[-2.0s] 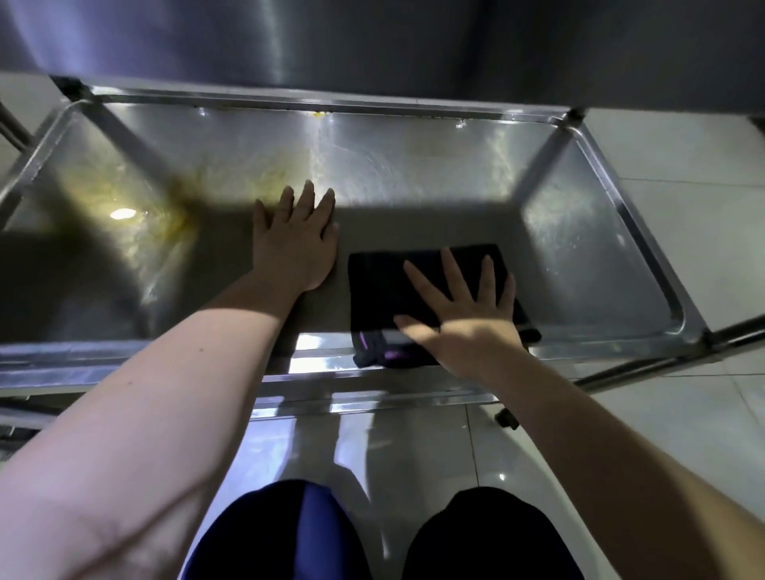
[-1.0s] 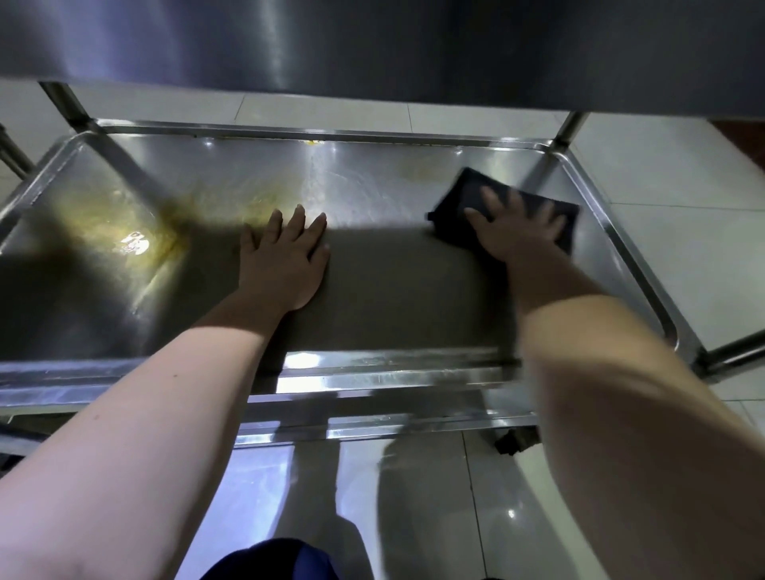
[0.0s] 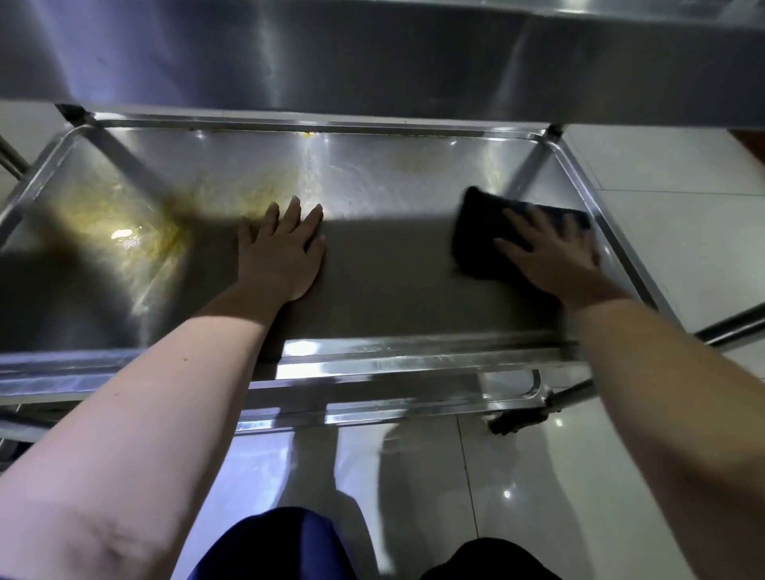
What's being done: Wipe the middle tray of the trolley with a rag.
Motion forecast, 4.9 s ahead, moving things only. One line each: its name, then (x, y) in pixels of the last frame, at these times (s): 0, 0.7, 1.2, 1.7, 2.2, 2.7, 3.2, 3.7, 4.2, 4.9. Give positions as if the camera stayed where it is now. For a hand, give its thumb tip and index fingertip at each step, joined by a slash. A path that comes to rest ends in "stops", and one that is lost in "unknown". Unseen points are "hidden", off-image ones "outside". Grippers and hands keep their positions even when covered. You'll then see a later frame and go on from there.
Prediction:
folded black rag: (522, 242) (563, 271) (534, 296) (427, 305) (553, 263) (539, 220) (517, 284) (327, 293) (309, 264) (255, 285)
left hand: (318, 234)/(316, 203) (327, 236)/(323, 204) (327, 234)/(324, 204) (327, 233)/(324, 203) (331, 232)/(330, 202) (339, 228)/(337, 197) (343, 228)/(343, 200) (278, 226)/(293, 202) (357, 236)/(337, 202) (320, 282)/(308, 229)
right hand: (503, 243)/(517, 211) (529, 274)/(547, 240) (525, 308)/(528, 259) (405, 323)/(401, 270) (519, 259)/(520, 222) (506, 223)/(513, 194) (467, 293)/(478, 250) (293, 282)/(307, 243) (374, 214)/(372, 194) (373, 216)/(373, 191)

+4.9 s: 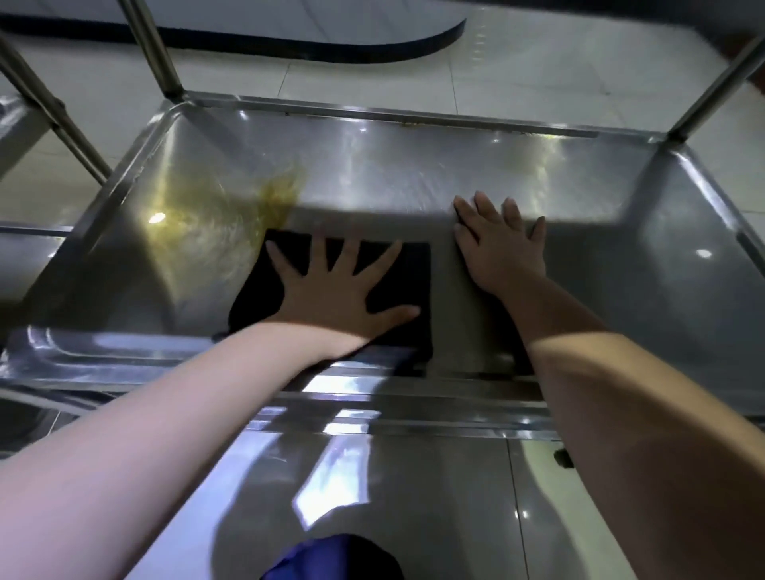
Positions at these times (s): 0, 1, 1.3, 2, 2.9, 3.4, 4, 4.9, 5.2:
folded black rag: (337, 299) (282, 307) (236, 311) (260, 191) (127, 323) (201, 193) (133, 318) (268, 187) (183, 185)
left hand: (414, 302)/(396, 237) (359, 322)/(344, 254) (324, 318)/(302, 249) (328, 191)/(305, 149) (211, 336)/(203, 261) (259, 201)/(250, 155) (217, 324)/(200, 252) (320, 190)/(302, 151) (253, 184)/(236, 147)
right hand: (460, 226)/(460, 197) (444, 233)/(445, 201) (424, 221)/(420, 184) (355, 241)/(354, 205) (279, 236)/(291, 197) (277, 238)/(290, 200) (272, 243)/(287, 202) (315, 259)/(337, 216) (312, 260)/(335, 219)

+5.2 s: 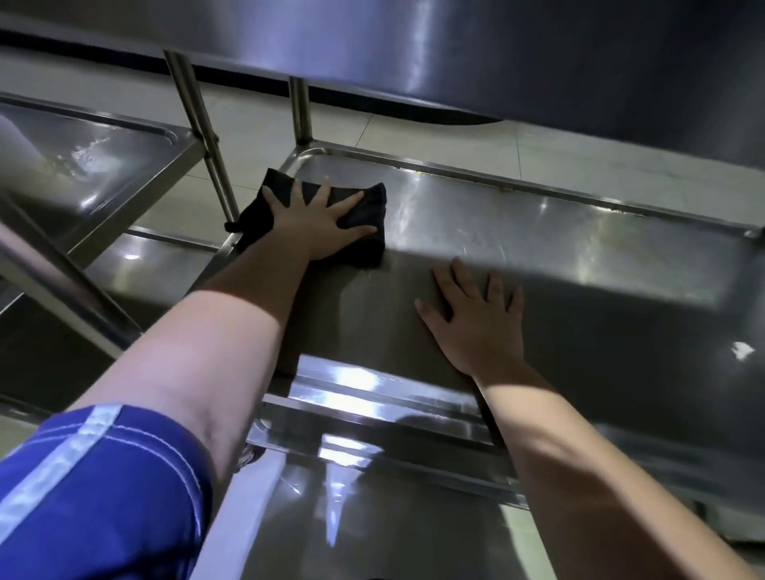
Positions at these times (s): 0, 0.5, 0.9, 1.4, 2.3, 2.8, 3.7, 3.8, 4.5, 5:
folded black rag: (313, 219) (275, 271) (336, 331) (255, 323) (299, 355) (363, 317) (393, 242) (469, 254) (473, 274) (516, 288)
left hand: (376, 226)/(359, 192) (346, 283)/(333, 236) (406, 352)/(390, 287) (330, 334)/(310, 275) (406, 374)/(382, 303) (443, 332)/(408, 273) (485, 242)/(435, 209) (545, 264)/(500, 224) (556, 286)/(512, 241) (450, 258)/(441, 229)
right hand: (422, 301)/(441, 266) (416, 303)/(434, 271) (451, 300)/(457, 255) (481, 331)/(489, 293) (554, 339)/(556, 302) (555, 338)/(562, 297) (546, 336)/(567, 295) (547, 337)/(570, 293) (550, 337)/(587, 293) (526, 271)/(540, 235)

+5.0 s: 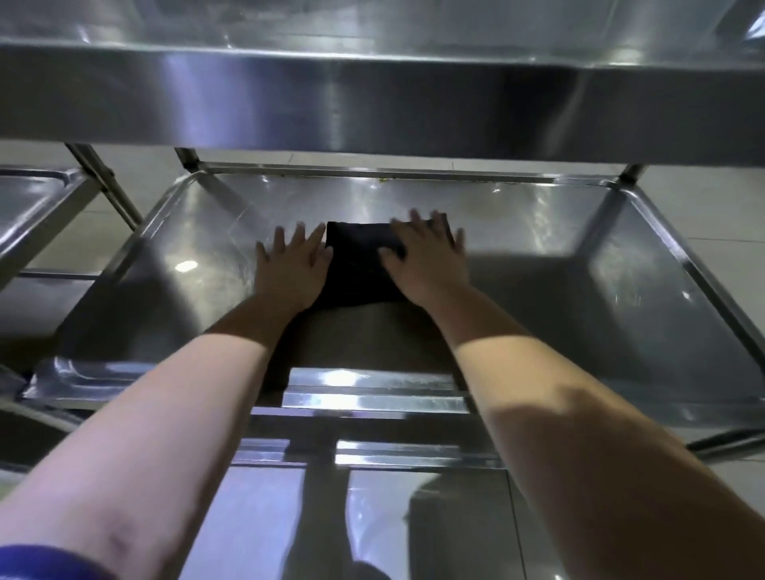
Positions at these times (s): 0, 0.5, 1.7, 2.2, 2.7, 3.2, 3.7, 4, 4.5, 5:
folded black rag: (385, 263) (574, 271) (499, 343) (538, 351) (656, 296) (634, 262) (520, 334) (517, 338) (543, 335) (687, 428)
left hand: (323, 247)/(316, 222) (349, 262)/(340, 233) (428, 284)/(431, 254) (434, 284)/(434, 252) (432, 284)/(435, 253) (434, 286)/(434, 253) (412, 281)/(413, 253) (494, 283)/(495, 265) (531, 270)/(520, 257) (633, 359)/(634, 342)
right hand: (385, 246)/(399, 213) (523, 261)/(547, 236) (454, 350)/(463, 301) (478, 356)/(494, 307) (591, 274)/(618, 252) (588, 255)/(606, 232) (472, 333)/(492, 293) (544, 304)/(543, 281) (590, 290)/(598, 276) (758, 399)/(762, 387)

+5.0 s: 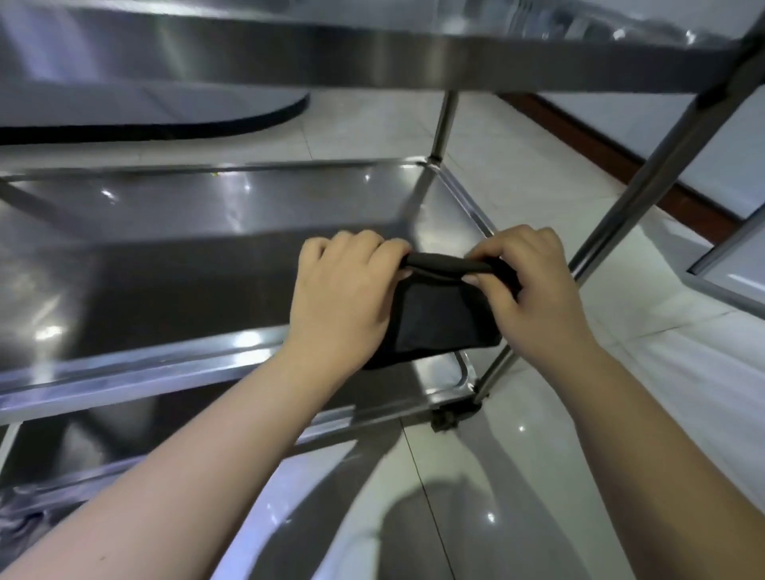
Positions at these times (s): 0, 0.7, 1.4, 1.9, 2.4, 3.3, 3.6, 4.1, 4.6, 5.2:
folded black rag: (438, 305) (393, 443) (401, 392) (376, 343) (392, 382) (408, 315) (366, 320) (377, 363) (374, 383) (337, 394)
left hand: (393, 265)/(395, 253) (364, 427)/(366, 418) (334, 357)/(328, 342) (323, 362)/(318, 341) (322, 361)/(319, 340) (324, 361)/(318, 339) (320, 362)/(310, 338) (320, 360)/(313, 338) (320, 358)/(315, 337) (265, 376)/(261, 353)
right hand: (471, 272)/(471, 263) (422, 428)/(415, 423) (382, 389)/(384, 361) (347, 341)/(355, 315) (367, 388)/(371, 358) (379, 316)/(388, 296) (348, 326)/(351, 303) (360, 367)/(361, 339) (343, 394)/(348, 361) (306, 407)/(309, 373)

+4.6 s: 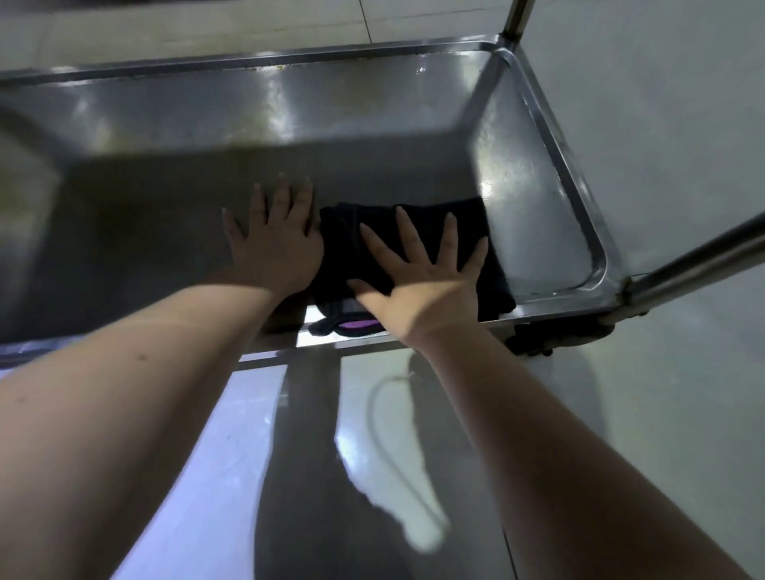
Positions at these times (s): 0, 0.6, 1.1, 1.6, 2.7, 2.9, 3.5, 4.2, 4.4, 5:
folded black rag: (409, 267) (335, 281) (326, 157) (337, 269) (504, 166) (397, 179) (510, 213) (457, 250) (532, 240) (280, 303)
left hand: (313, 216)/(305, 178) (213, 240)/(204, 200) (215, 239)/(205, 197) (214, 238)/(204, 195) (220, 232)/(206, 191) (222, 232)/(206, 192) (219, 235)/(204, 196) (216, 248)/(201, 209) (224, 249)/(208, 210) (111, 244)/(111, 203)
right hand: (348, 282)/(362, 222) (273, 300)/(284, 238) (269, 165)/(287, 127) (280, 282)/(287, 227) (449, 165)/(474, 135) (335, 193)/(351, 149) (459, 214)/(474, 172) (413, 259)/(427, 208) (481, 245)/(504, 201) (222, 326)/(232, 269)

